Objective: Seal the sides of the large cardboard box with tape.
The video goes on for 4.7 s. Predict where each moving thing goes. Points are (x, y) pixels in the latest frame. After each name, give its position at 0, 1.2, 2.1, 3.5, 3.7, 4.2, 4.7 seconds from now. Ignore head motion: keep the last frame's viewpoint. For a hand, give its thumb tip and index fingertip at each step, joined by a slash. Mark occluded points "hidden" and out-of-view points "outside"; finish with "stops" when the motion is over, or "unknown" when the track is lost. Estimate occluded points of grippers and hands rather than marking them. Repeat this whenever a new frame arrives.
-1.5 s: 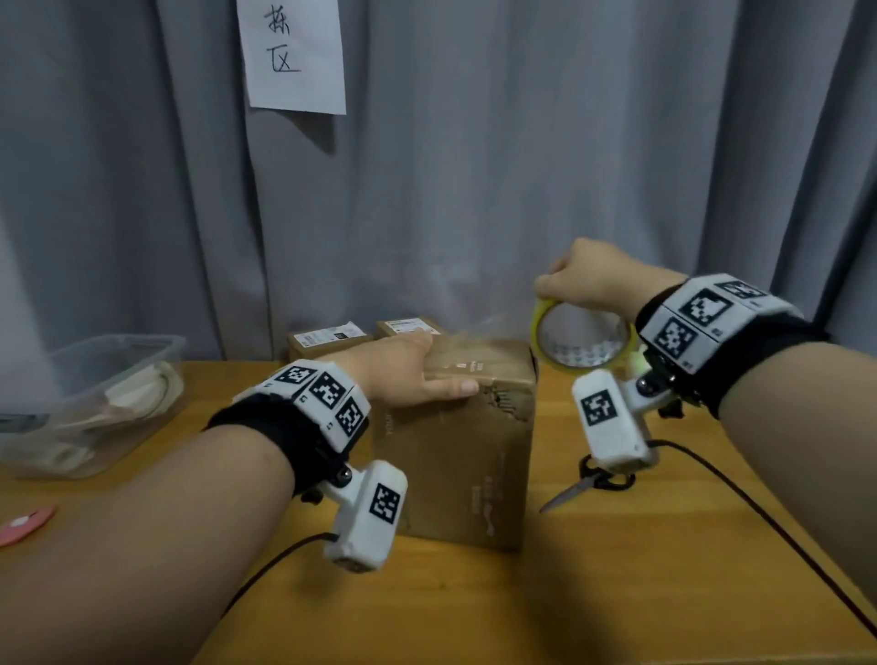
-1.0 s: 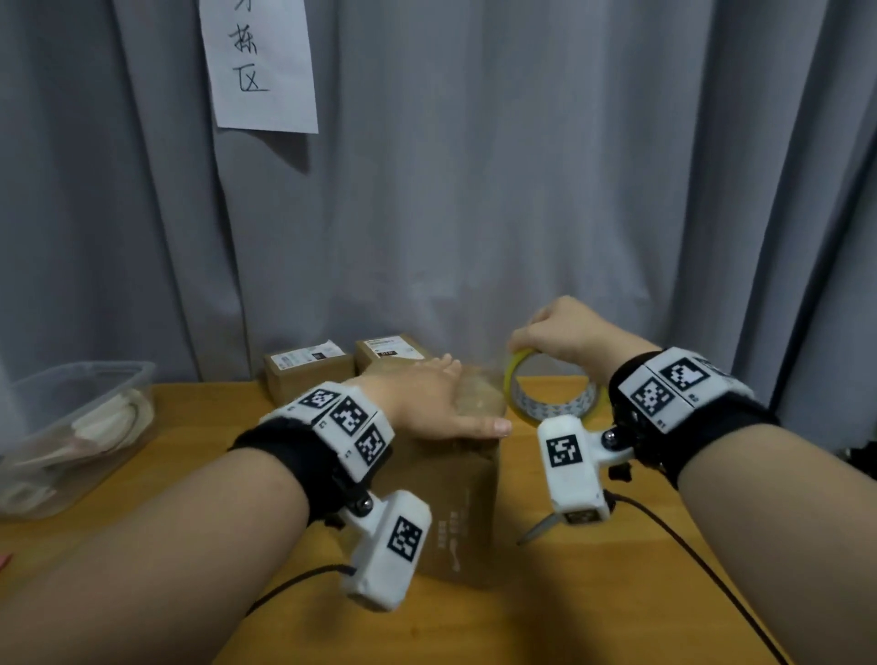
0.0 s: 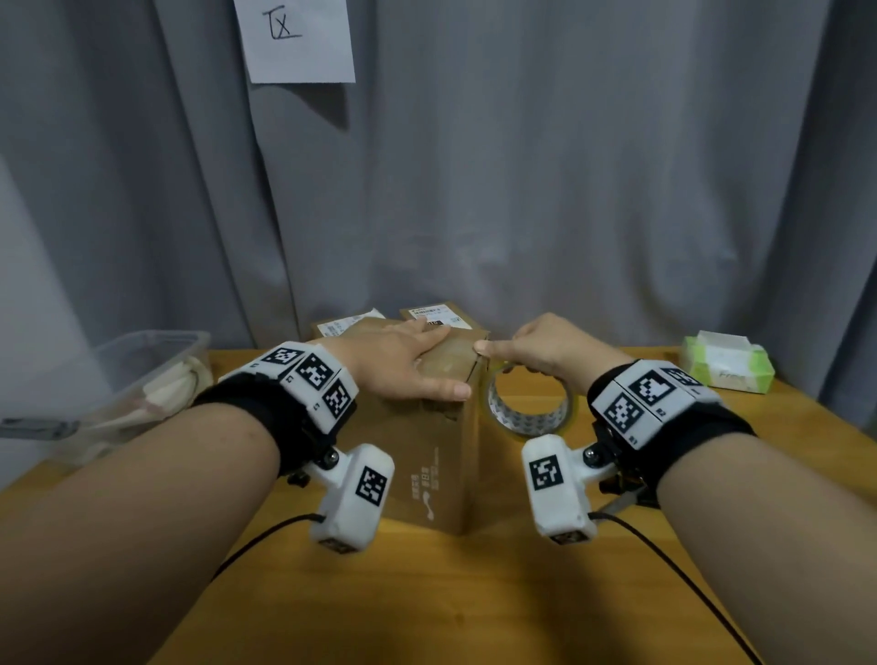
large cardboard box: (422, 432) (406, 412) (420, 447) (433, 444) (442, 439) (447, 438) (449, 431)
yellow tape roll: (529, 398) (497, 307) (394, 343) (459, 334) (504, 339) (512, 337) (517, 337)
left hand: (470, 392)/(448, 325) (396, 321)/(383, 314) (375, 383)/(368, 355) (439, 422)/(402, 345) (439, 427)/(407, 345) (442, 430)/(421, 347) (481, 428)/(451, 344)
right hand: (472, 343)/(509, 367) (489, 254)/(521, 278) (357, 299)/(385, 313) (421, 291)/(442, 314) (459, 308)/(481, 321) (462, 296)/(481, 312) (484, 298)/(494, 311)

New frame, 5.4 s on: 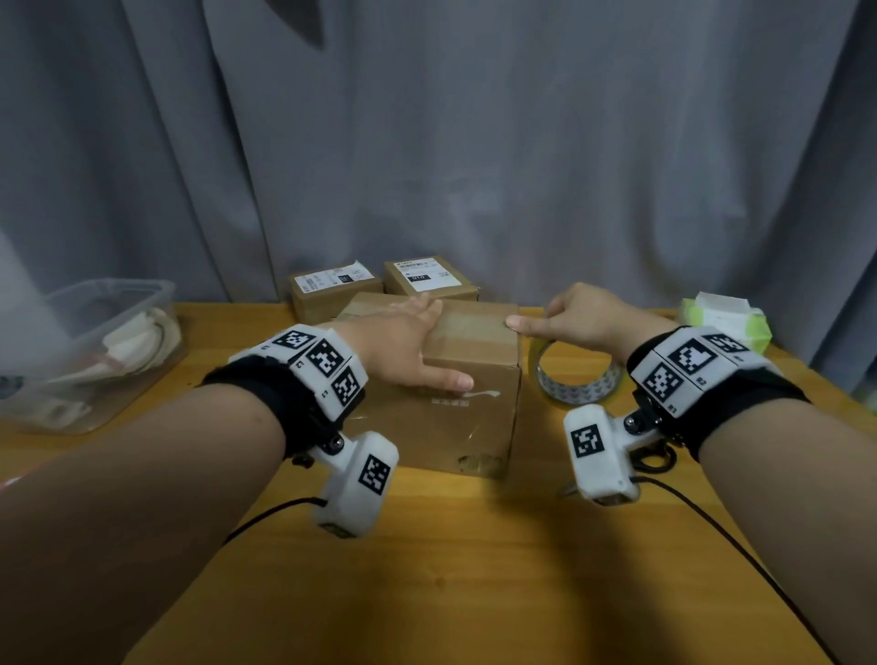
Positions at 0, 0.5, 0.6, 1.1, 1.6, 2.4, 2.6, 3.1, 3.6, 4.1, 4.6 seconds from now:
large cardboard box: (432, 391) (444, 390) (447, 388) (461, 361) (445, 375) (475, 397) (477, 400) (507, 416) (485, 399) (475, 386) (488, 386)
yellow tape roll: (574, 369) (566, 379) (567, 378) (580, 277) (431, 226) (446, 232) (461, 241) (523, 265) (493, 254) (471, 249) (572, 257)
left hand: (471, 387)/(442, 300) (513, 379)/(506, 297) (515, 386)/(517, 299) (530, 331)/(508, 230) (427, 318)/(402, 254) (430, 289)/(429, 271) (434, 280)/(441, 273) (440, 283)/(440, 295) (426, 287)/(422, 269) (434, 297)/(435, 280) (454, 299)/(430, 276)
right hand: (506, 317)/(543, 336) (504, 318)/(543, 346) (508, 317)/(544, 351) (548, 220)/(582, 241) (385, 173)/(440, 188) (383, 172)/(432, 183) (413, 180)/(440, 187) (473, 221)/(493, 223) (448, 183)/(455, 206) (430, 194)/(424, 204) (496, 229)/(514, 234)

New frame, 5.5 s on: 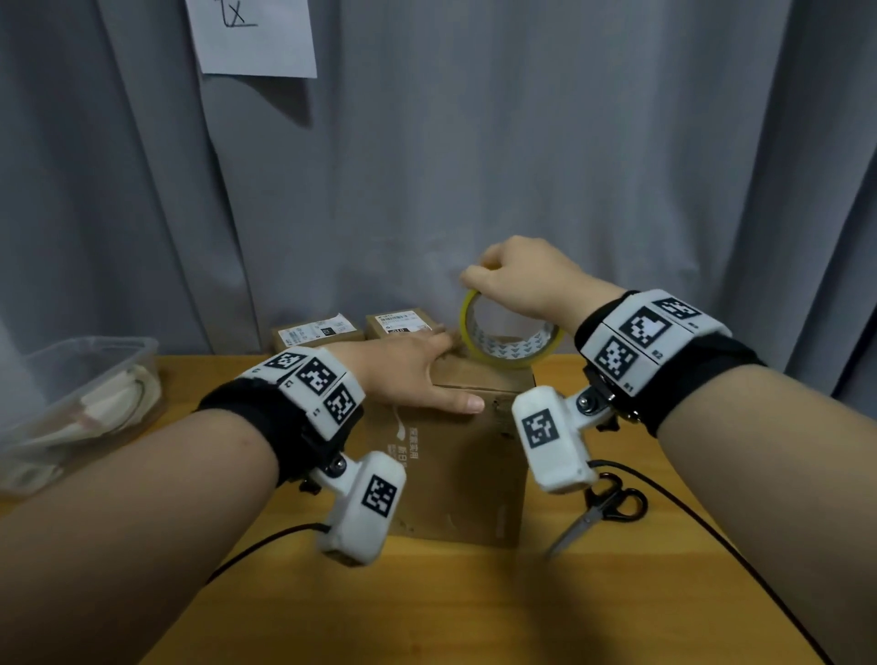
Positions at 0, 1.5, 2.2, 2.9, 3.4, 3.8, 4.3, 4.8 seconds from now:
large cardboard box: (452, 446) (423, 451) (442, 465) stops
yellow tape roll: (510, 324) (527, 432) (399, 443) (413, 448) (386, 429) (384, 443) (382, 459) (392, 452)
black-handled scissors: (600, 510) (600, 510) (572, 529) (584, 418) (458, 338) (415, 347) (409, 343) (517, 433)
left hand: (482, 404)/(468, 347) (477, 399)/(498, 347) (425, 369)/(431, 382) (452, 396)/(449, 411) (417, 369)/(396, 375) unknown
right hand: (467, 270)/(482, 292) (503, 373)/(517, 394) (596, 519)/(594, 523) (598, 445)/(601, 444) (460, 348)/(474, 347) (420, 358)/(441, 349) (416, 362)/(439, 341) (494, 459)/(554, 469)

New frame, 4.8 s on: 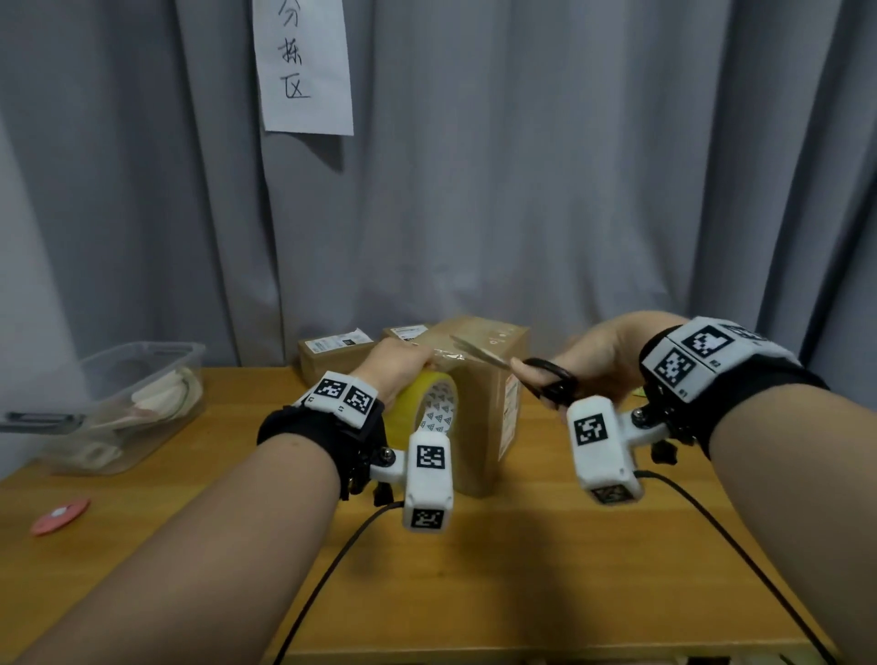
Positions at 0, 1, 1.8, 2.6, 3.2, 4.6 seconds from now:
yellow tape roll: (422, 410) (420, 406) (419, 405) (361, 467) (358, 460) hidden
black-handled scissors: (521, 370) (504, 393) (484, 380) (422, 467) (437, 478) (437, 478)
left hand: (435, 361)/(438, 368) (427, 350)/(437, 364) (421, 350)/(428, 367) (384, 422)/(378, 427) (384, 435)/(378, 426) (352, 451)/(345, 430)
right hand: (507, 379)/(547, 411) (502, 392)/(514, 441) (475, 365)/(497, 430) (431, 464)/(448, 475) (384, 413)/(388, 419) (430, 349)/(429, 354)

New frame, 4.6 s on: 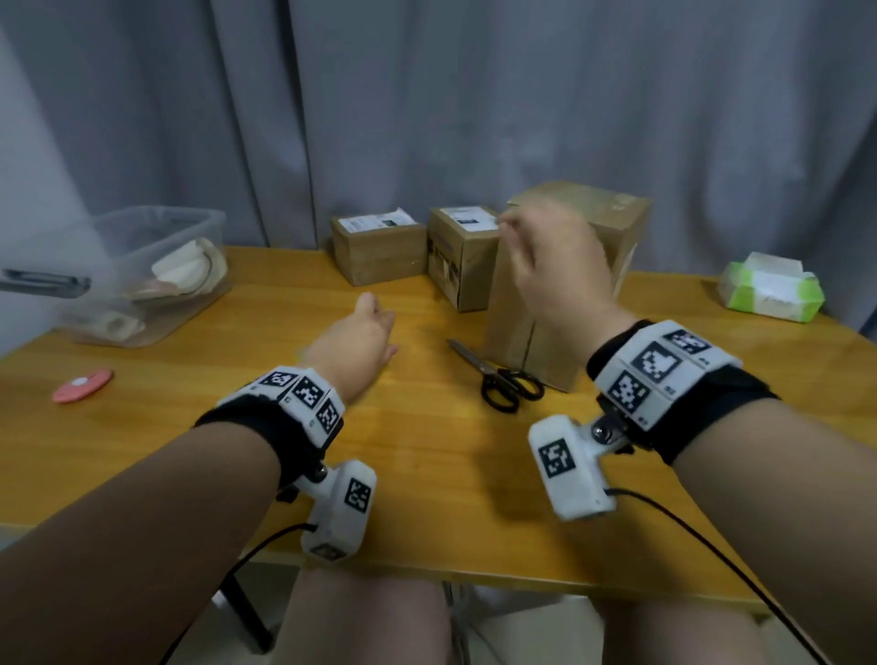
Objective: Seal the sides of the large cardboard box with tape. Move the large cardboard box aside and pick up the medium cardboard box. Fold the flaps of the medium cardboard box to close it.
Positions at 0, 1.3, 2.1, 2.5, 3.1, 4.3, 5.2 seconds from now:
large cardboard box: (569, 284) (645, 281) (642, 262) (628, 241) stops
black-handled scissors: (496, 377) (496, 377) (496, 377) (496, 377) (496, 377) (596, 360) (593, 354)
medium cardboard box: (467, 255) (467, 255) (467, 255) (474, 264) (485, 254) (495, 284) (483, 312)
left hand: (395, 344)/(387, 321) (555, 230)/(543, 273) (597, 272)/(578, 242) (514, 221)/(494, 204) (487, 254)/(458, 216) (466, 254)/(469, 276) (446, 250)/(439, 236)
right hand: (511, 216)/(505, 226) (569, 275)/(555, 269) (646, 248)/(657, 239) (590, 244)/(592, 228) (511, 225)/(511, 242) (569, 305)/(589, 336) (512, 291)/(499, 244)

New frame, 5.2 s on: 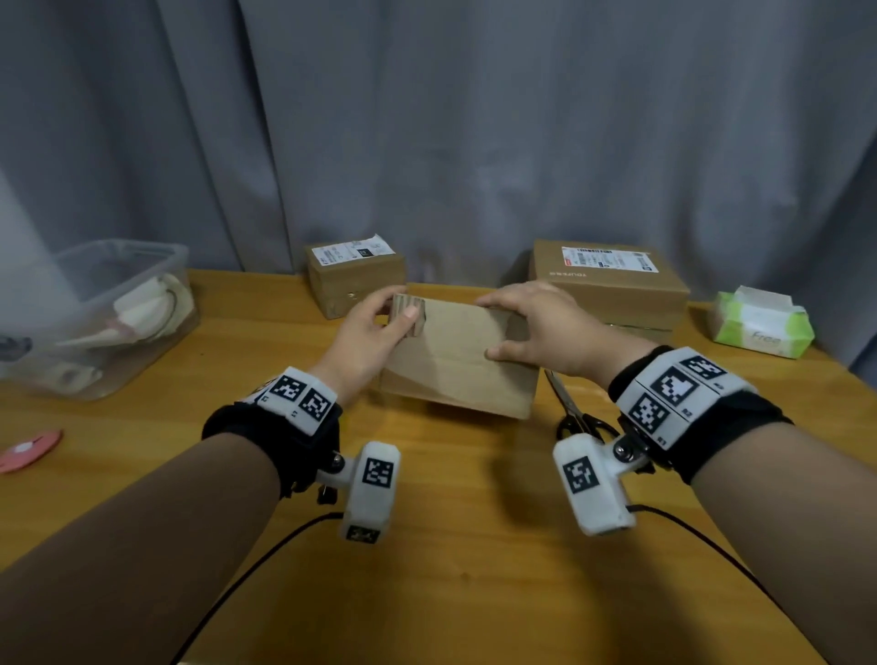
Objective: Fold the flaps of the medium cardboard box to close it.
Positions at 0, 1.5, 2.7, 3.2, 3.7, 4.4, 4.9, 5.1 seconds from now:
yellow tape roll: (328, 401) (328, 401) (328, 401) (328, 401) (328, 401) (306, 441) (350, 277) (355, 268)
medium cardboard box: (459, 357) (458, 357) (453, 361) (442, 348) (449, 351) (455, 359) stops
left hand: (414, 304)/(408, 285) (465, 327)/(471, 314) (465, 337)/(477, 335) (454, 338)/(434, 334) (424, 306)/(404, 293) (370, 408)/(332, 414) (360, 265)/(363, 264) (371, 254)/(374, 251)
right hand: (484, 349)/(471, 295) (493, 322)/(500, 328) (490, 324)/(495, 330) (478, 355)/(459, 304) (427, 363)/(468, 312) (445, 354)/(448, 316) (405, 267)/(437, 236) (385, 247)/(403, 230)

